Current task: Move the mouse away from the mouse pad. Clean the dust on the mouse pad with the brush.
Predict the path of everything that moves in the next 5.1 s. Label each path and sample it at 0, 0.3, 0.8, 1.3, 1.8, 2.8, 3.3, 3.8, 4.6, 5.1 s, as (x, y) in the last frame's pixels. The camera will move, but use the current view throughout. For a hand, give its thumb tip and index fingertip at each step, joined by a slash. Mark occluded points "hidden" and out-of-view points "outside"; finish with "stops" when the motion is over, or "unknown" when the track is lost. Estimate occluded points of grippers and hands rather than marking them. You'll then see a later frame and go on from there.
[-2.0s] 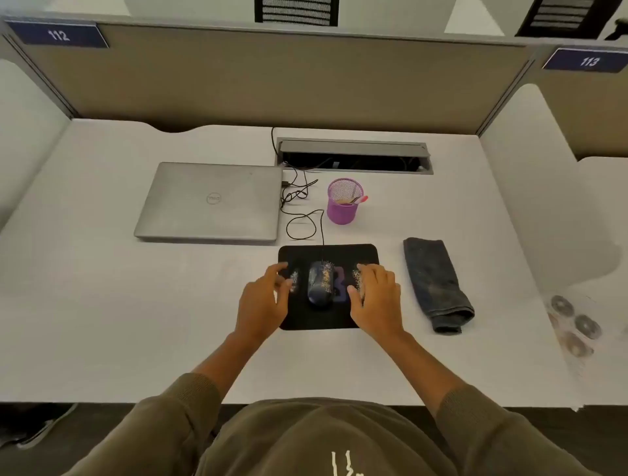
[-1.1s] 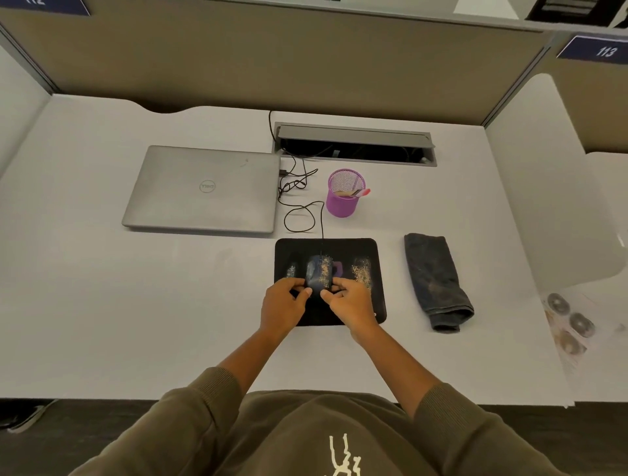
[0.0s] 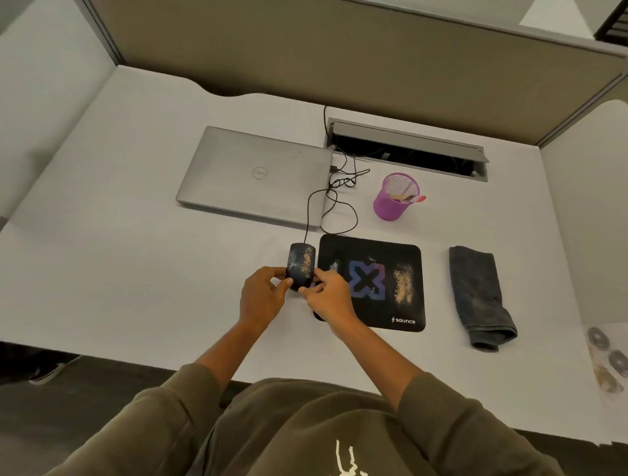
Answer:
dark wired computer mouse: (301, 265) (289, 268) stops
wooden brush with pink bristles: (406, 198) (406, 198) (406, 198) (406, 198) (406, 198) (421, 188) (419, 200) (385, 254) (396, 247) (402, 254)
left hand: (289, 279)/(283, 270) (277, 281)/(273, 272) (275, 281)/(270, 271) (280, 262)/(274, 250) (370, 244)/(365, 217) (403, 240)/(398, 199) (403, 196)/(395, 194) (378, 247)/(378, 245) (362, 309)/(360, 302) (356, 326)/(358, 310)
right hand: (302, 288)/(313, 268) (289, 292)/(296, 276) (289, 290)/(298, 272) (324, 270)/(332, 251) (405, 212)/(413, 182) (439, 182)/(435, 177) (442, 212)/(448, 206) (393, 272)/(397, 265) (395, 242)/(395, 247) (397, 252)/(396, 256)

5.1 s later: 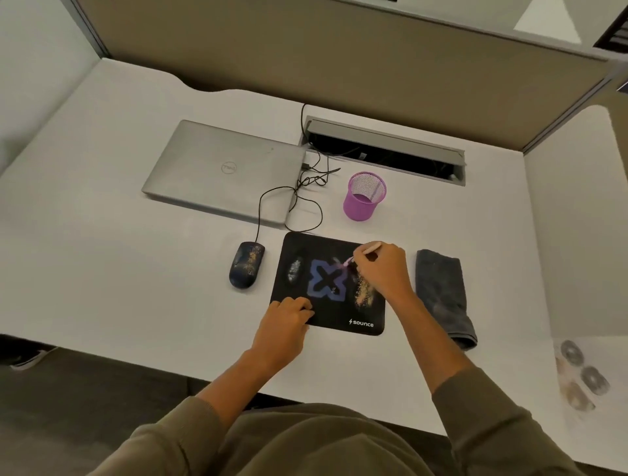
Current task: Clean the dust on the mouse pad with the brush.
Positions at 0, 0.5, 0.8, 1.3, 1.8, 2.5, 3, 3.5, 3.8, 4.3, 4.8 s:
wooden brush with pink bristles: (361, 254) (346, 271) (366, 281) (346, 295) (359, 296) (344, 287) (351, 269) (356, 259) (347, 251) (357, 251) (344, 249)
left hand: (311, 325)/(315, 310) (308, 327)/(316, 307) (308, 326)/(315, 307) (307, 325)/(315, 309) (306, 325)/(314, 308) (311, 331)/(314, 311) (317, 334)/(314, 313) (317, 336)/(314, 317) (316, 331)/(314, 317) (312, 325)/(312, 315) (315, 321)/(313, 310)
right hand: (357, 252)/(355, 256) (340, 274)/(336, 271) (357, 282)/(355, 280) (340, 294)/(337, 296) (350, 296)/(346, 297) (339, 287)/(339, 285) (345, 272)/(341, 273) (352, 261)/(350, 261) (345, 253)/(343, 253) (353, 255)/(351, 258) (339, 250)/(338, 253)

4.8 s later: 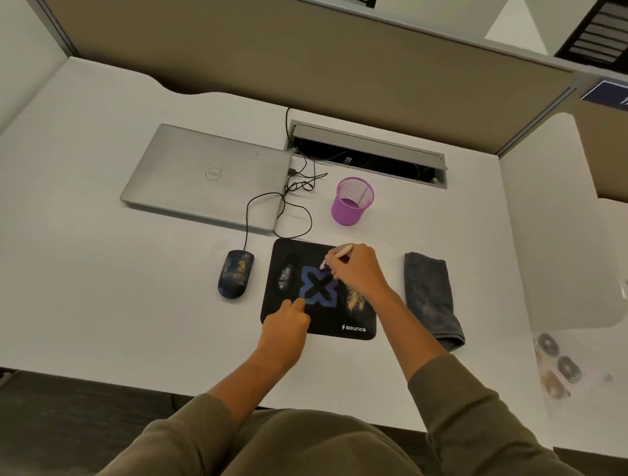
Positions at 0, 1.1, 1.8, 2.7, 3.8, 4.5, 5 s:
wooden brush with pink bristles: (337, 255) (352, 253) (339, 268) (377, 260) (378, 299) (384, 287) (382, 299)
right hand: (330, 257)/(329, 259) (349, 255)/(345, 259) (335, 274)/(329, 274) (364, 255)/(369, 270) (369, 298)/(366, 303) (374, 287)/(374, 300) (374, 296)/(375, 313)

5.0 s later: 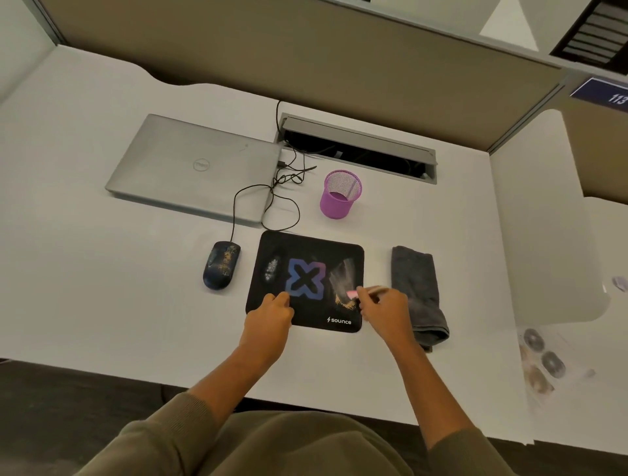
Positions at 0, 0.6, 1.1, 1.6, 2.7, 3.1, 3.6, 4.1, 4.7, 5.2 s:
wooden brush with pink bristles: (368, 292) (361, 293) (353, 277) (347, 272) (370, 290) (376, 294) (386, 311) (389, 327) (359, 308) (364, 317)
right hand: (360, 289)/(361, 305) (352, 291)/(354, 304) (345, 278)/(345, 288) (340, 270)/(339, 277) (362, 289)/(360, 300) (368, 290)/(363, 301) (380, 303)/(376, 311) (380, 318)/(375, 327) (351, 303)/(343, 298) (357, 313)/(353, 316)

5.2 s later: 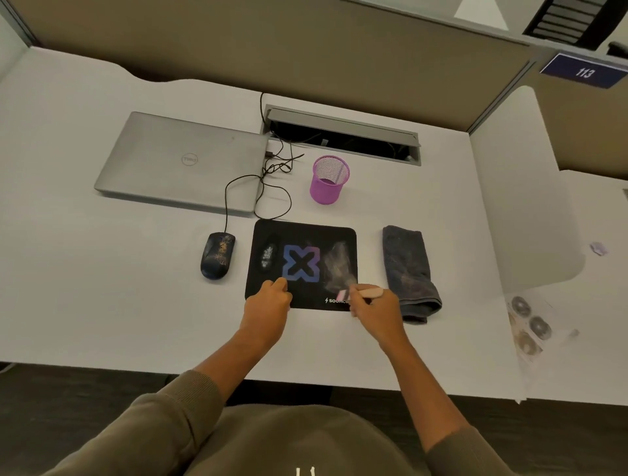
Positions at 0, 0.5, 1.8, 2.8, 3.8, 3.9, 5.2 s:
wooden brush with pink bristles: (360, 293) (372, 298) (349, 266) (371, 271) (378, 298) (376, 283) (342, 247)
right hand: (354, 290)/(350, 294) (363, 295)/(357, 299) (347, 269)/(343, 268) (363, 280)/(365, 279) (367, 301)/(370, 304) (369, 285)/(370, 285) (335, 251)/(339, 253)

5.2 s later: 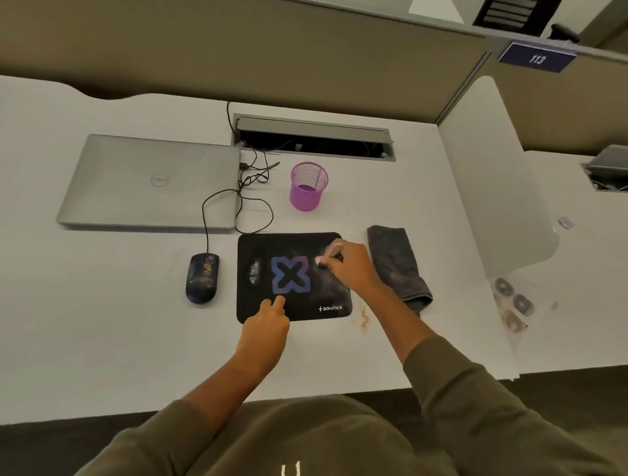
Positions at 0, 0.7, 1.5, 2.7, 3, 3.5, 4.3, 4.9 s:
wooden brush with pink bristles: (330, 253) (343, 254) (340, 247) (351, 256) (342, 257) (345, 253) (338, 262) (348, 251)
right hand: (323, 259)/(328, 260) (341, 261)/(345, 263) (335, 251)/(338, 253) (348, 253)/(352, 257) (340, 252)/(343, 256) (344, 247)/(347, 251) (337, 256)/(340, 259) (345, 246)/(350, 249)

